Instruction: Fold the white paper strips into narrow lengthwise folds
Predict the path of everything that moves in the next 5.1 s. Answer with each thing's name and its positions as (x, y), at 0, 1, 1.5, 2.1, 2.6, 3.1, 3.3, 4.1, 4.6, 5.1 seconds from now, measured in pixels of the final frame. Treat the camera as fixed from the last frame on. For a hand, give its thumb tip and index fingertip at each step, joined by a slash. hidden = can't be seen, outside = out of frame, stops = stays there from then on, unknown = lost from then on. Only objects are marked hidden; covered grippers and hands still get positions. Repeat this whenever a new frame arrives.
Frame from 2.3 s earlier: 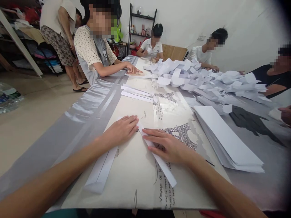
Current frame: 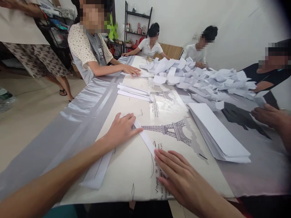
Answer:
folded white paper strip: (149, 144) (148, 142) (148, 143) (149, 137) (146, 129) (147, 130) (146, 131) (145, 129) (138, 124) (138, 118)
left hand: (142, 129)/(136, 120) (142, 127)/(136, 123) (140, 124)/(136, 122) (136, 126)/(134, 128) (138, 129)/(137, 131) (138, 131)/(138, 134) (138, 131)/(139, 136) (135, 130)/(139, 134) (126, 124)/(127, 126) (111, 112)/(113, 116)
right hand: (160, 174)/(151, 157) (157, 153)/(148, 142) (151, 143)/(146, 137) (141, 132)/(144, 131) (143, 130)/(142, 133) (144, 131)/(143, 136) (142, 131)/(142, 137) (140, 131)/(139, 136) (148, 126)/(147, 132) (161, 120)/(162, 125)

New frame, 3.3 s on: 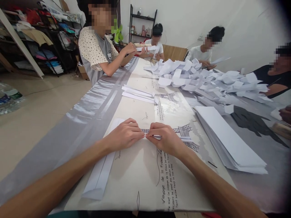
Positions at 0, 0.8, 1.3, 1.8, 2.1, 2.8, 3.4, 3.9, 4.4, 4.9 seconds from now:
folded white paper strip: (152, 136) (150, 134) (143, 128) (144, 121) (141, 120) (140, 119) (145, 117) (144, 134) (144, 141) (141, 134)
left hand: (144, 135)/(144, 141) (141, 135)/(144, 138) (131, 127)/(132, 129) (117, 115)/(118, 119) (115, 114)/(117, 119) (117, 110)/(121, 108) (125, 110)/(128, 109) (136, 117)/(135, 119) (133, 112)/(129, 121) (134, 113)/(126, 122)
right hand: (148, 135)/(147, 142) (146, 135)/(144, 140) (154, 130)/(153, 136) (168, 124)/(169, 130) (170, 122)/(171, 128) (155, 129)/(151, 126) (155, 128)/(157, 129) (145, 140)/(145, 138) (143, 143)/(145, 145) (143, 144)/(145, 144)

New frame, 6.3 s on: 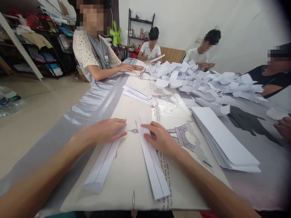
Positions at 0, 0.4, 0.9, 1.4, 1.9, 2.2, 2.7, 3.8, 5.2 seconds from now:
folded white paper strip: (151, 155) (145, 154) (143, 153) (143, 154) (143, 154) (143, 154) (143, 152) (140, 144) (139, 138)
folded white paper strip with curled end: (106, 155) (128, 149) (128, 149) (129, 149) (129, 149) (129, 149) (129, 149) (127, 142) (127, 142)
left hand: (126, 132)/(127, 127) (136, 130)/(136, 121) (137, 130)/(137, 122) (137, 132)/(139, 122) (137, 132)/(139, 123) (136, 132)/(138, 123) (136, 132)/(138, 123) (132, 128)/(132, 121) (132, 128)/(133, 120)
right hand: (147, 134)/(142, 126) (142, 135)/(137, 127) (140, 133)/(135, 126) (139, 133)/(136, 125) (139, 132)/(136, 125) (139, 132)/(136, 125) (140, 135)/(136, 126) (138, 182)/(139, 178) (134, 164)/(135, 168)

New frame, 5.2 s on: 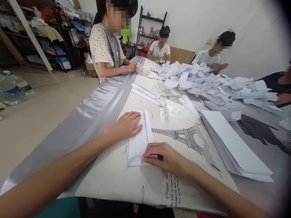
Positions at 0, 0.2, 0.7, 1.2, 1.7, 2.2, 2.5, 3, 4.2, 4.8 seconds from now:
right hand: (145, 160)/(145, 164) (145, 159)/(144, 161) (147, 158)/(146, 162) (147, 159)/(147, 162) (157, 177)/(147, 168) (151, 186)/(146, 165) (145, 190)/(144, 164) (145, 189)/(144, 164) (162, 175)/(149, 167) (157, 159)/(155, 166)

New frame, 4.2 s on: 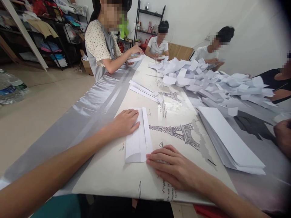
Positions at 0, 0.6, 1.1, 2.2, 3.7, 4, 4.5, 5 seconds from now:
folded white paper strip: (145, 133) (143, 131) (145, 112) (148, 97) (146, 93) (141, 96) (147, 105) (146, 100)
folded white paper strip with curled end: (133, 136) (133, 137) (133, 145) stops
left hand: (139, 122)/(139, 116) (138, 121)/(138, 116) (145, 115)/(141, 133) (152, 129)/(147, 140) (152, 129)/(146, 138) (151, 127)/(145, 135) (151, 131)/(146, 139) (149, 128)/(144, 136)
right hand: (157, 171)/(146, 163) (153, 155)/(151, 162) (159, 129)/(151, 131) (152, 130)/(156, 137) (152, 129)/(154, 137) (152, 127)/(153, 134) (153, 127)/(153, 134) (151, 129)/(152, 132)

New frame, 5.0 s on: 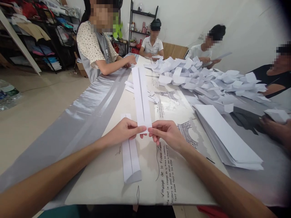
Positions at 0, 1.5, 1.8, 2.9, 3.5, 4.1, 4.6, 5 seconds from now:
folded white paper strip: (142, 101) (156, 110) (147, 134) (145, 137) (142, 137) (145, 134) stops
folded white paper strip with curled end: (130, 148) (130, 148) (130, 148) (132, 141) stops
left hand: (146, 130)/(142, 138) (153, 139)/(144, 147) (136, 121)/(129, 129) (138, 127)/(137, 121) stops
right hand: (148, 131)/(149, 134) (155, 121)/(152, 120) (149, 138)/(147, 114) (145, 138)/(138, 131) (147, 166)/(146, 169) (143, 154)/(141, 159) (146, 161)/(139, 152) (141, 164)/(136, 161)

